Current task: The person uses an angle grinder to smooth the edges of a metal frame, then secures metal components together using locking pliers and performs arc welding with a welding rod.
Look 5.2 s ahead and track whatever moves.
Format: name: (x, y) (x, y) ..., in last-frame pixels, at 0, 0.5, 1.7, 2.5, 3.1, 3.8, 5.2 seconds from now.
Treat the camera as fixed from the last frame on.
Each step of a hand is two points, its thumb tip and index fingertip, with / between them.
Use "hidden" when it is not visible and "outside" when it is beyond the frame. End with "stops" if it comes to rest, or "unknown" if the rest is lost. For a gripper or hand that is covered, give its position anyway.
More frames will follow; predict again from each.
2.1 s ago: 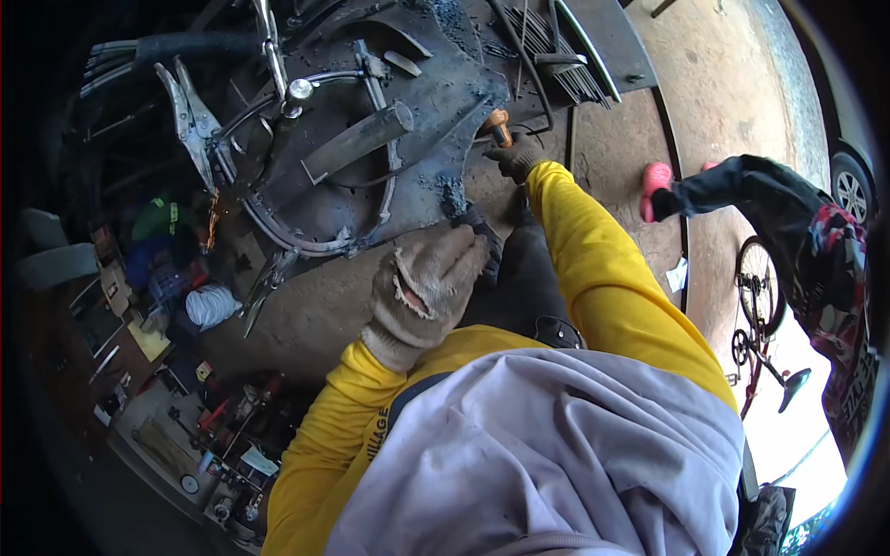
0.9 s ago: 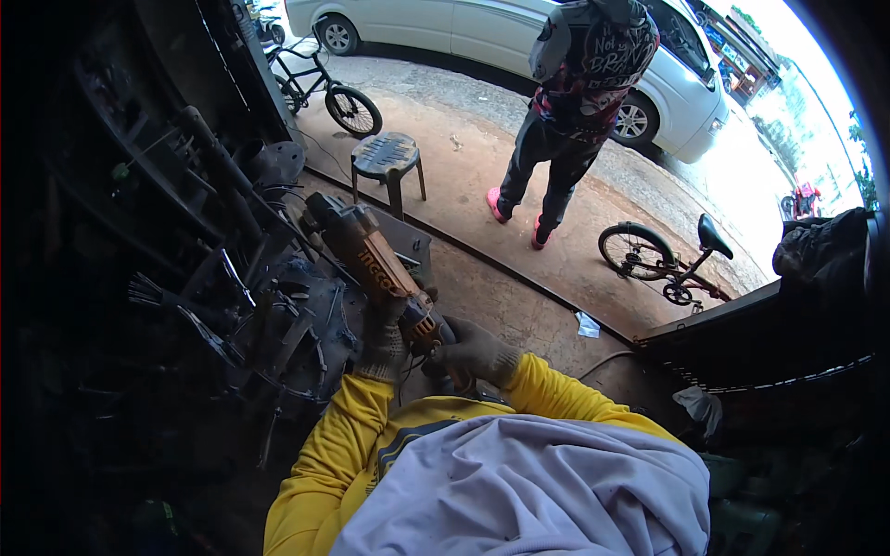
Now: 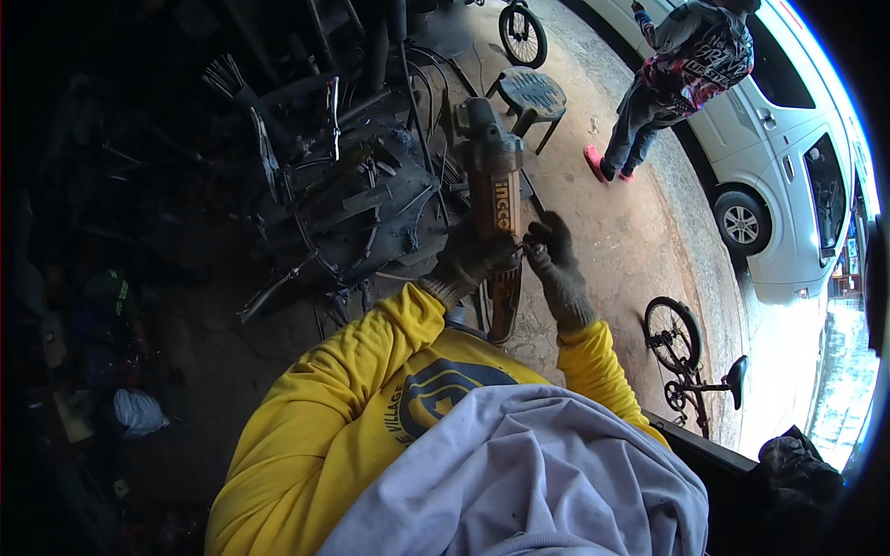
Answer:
orange angle grinder: (495, 202) (516, 190) (516, 228) (506, 223) stops
left hand: (517, 240)/(511, 216) (532, 255)/(527, 217) (414, 216)/(415, 202) (412, 215)/(417, 201) (418, 223)/(417, 200) (421, 221)/(416, 203) (423, 218)/(417, 201)
right hand: (530, 245)/(543, 217) (493, 193)/(515, 168) (503, 239)/(511, 209) (490, 233)/(497, 201) stops

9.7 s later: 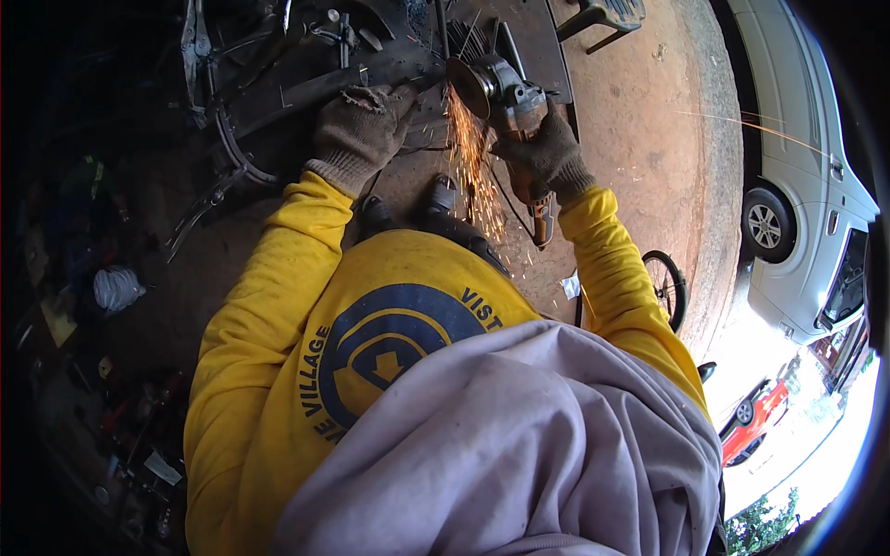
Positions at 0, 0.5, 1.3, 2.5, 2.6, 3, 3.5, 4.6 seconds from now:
orange angle grinder: (520, 128) (520, 130) (536, 142) (528, 131) (527, 129) (526, 123) (528, 124) (525, 117)
right hand: (493, 146)/(518, 93) (492, 144)/(519, 92) (511, 155)/(528, 114) (503, 143)/(526, 97) (504, 144)/(526, 98) (500, 142)/(521, 98) (500, 143)/(524, 94) (501, 136)/(522, 87)

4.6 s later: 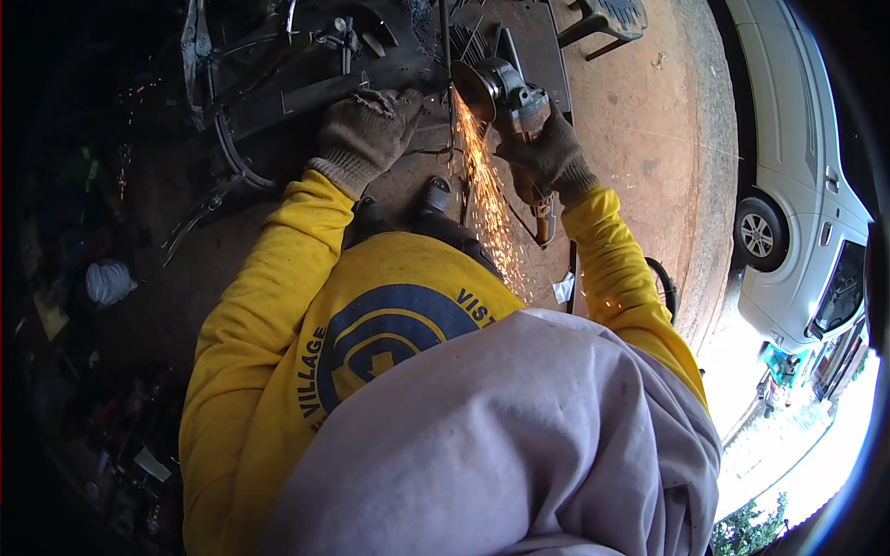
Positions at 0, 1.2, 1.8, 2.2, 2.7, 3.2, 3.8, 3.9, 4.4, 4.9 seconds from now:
orange angle grinder: (524, 128) (526, 131) (527, 133) (538, 164) (538, 186) (552, 221) (538, 217) (540, 216) (542, 206) (538, 208)
thin curved metal rod: (426, 95) (428, 94) (430, 97) (439, 87) (416, 120) (455, 129) (444, 132) (426, 141) (413, 142) (402, 142)
left hand: (414, 115)/(412, 92) (418, 113)/(411, 98) (415, 117)/(412, 98) (421, 111)/(419, 93) (370, 34)/(394, 46) (424, 34)/(419, 59) (406, 41)/(405, 66) (422, 58)/(426, 70) (414, 101)/(411, 93) (380, 139)/(382, 107)
right hand: (500, 146)/(523, 97) (501, 153)/(525, 102) (501, 154)/(522, 104) (516, 172)/(531, 138) (523, 190)/(541, 164) (522, 231)/(562, 196) (507, 229)/(552, 190) (510, 223)/(551, 192) (513, 215)/(548, 184) (510, 213)/(546, 184)

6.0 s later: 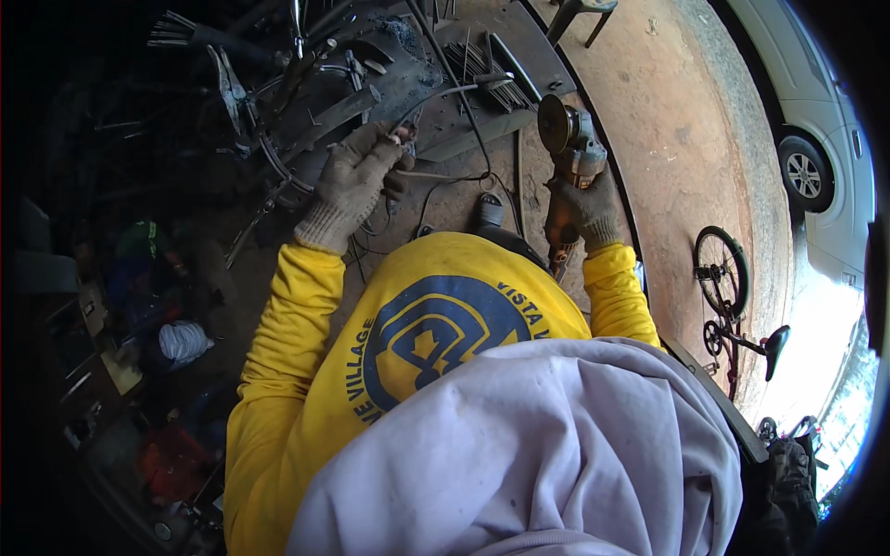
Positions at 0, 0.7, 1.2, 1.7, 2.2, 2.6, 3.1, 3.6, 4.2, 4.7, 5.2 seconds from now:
orange angle grinder: (576, 170) (558, 160) (533, 146) (539, 146) (540, 145) (536, 145) (532, 144) (535, 145) (541, 145) (533, 146) (533, 147)
thin curved metal rod: (420, 103) (434, 120) (433, 115) (441, 115) (437, 110) (441, 114) (438, 115) stops
left hand: (398, 144)/(409, 132) (424, 133)/(434, 127) (428, 128)/(438, 124) (435, 126)/(443, 129) (429, 124)/(418, 136) (431, 122)/(419, 138) (429, 126)/(425, 135) (426, 127)/(435, 130) (418, 128)/(421, 138) (420, 128)/(430, 132) (424, 133)/(432, 133)
right hand: (550, 181)/(574, 152) (532, 178)/(568, 135) (513, 170)/(558, 117) (519, 168)/(564, 120) (520, 167)/(563, 123) (515, 165)/(559, 120) (512, 164)/(555, 118) (514, 166)/(559, 118) (518, 166)/(564, 125) (512, 171)/(556, 122) (513, 171)/(557, 123)

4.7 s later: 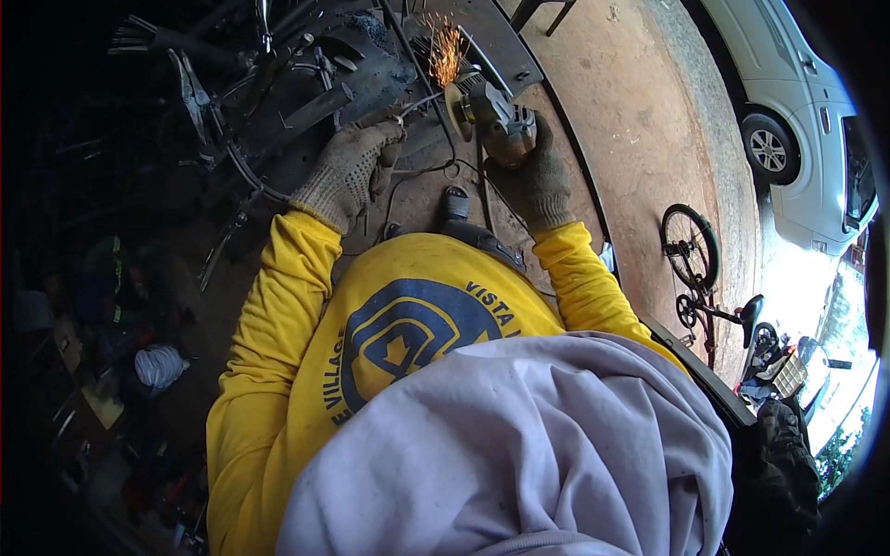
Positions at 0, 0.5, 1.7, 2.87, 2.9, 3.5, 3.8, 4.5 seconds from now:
orange angle grinder: (508, 139) (508, 139) (518, 146) (530, 159) (531, 158) (557, 136) (556, 145) (508, 171)
thin curved metal rod: (406, 113) (407, 116) (412, 118) (377, 154) (376, 154) (397, 170) (411, 180) hidden
left hand: (395, 126)/(406, 129) (400, 131)/(407, 130) (389, 123)/(383, 148) (373, 145)/(413, 120) (372, 146)/(413, 121) (475, 187)/(479, 163) (507, 217)/(504, 213) (468, 222)/(465, 224)
right hand: (487, 164)/(530, 114) (488, 164)/(530, 115) (488, 174)/(530, 122) (497, 181)/(535, 135) (500, 181)/(538, 135) (546, 128)/(556, 105) (569, 127)/(553, 106) (538, 149)/(510, 132)

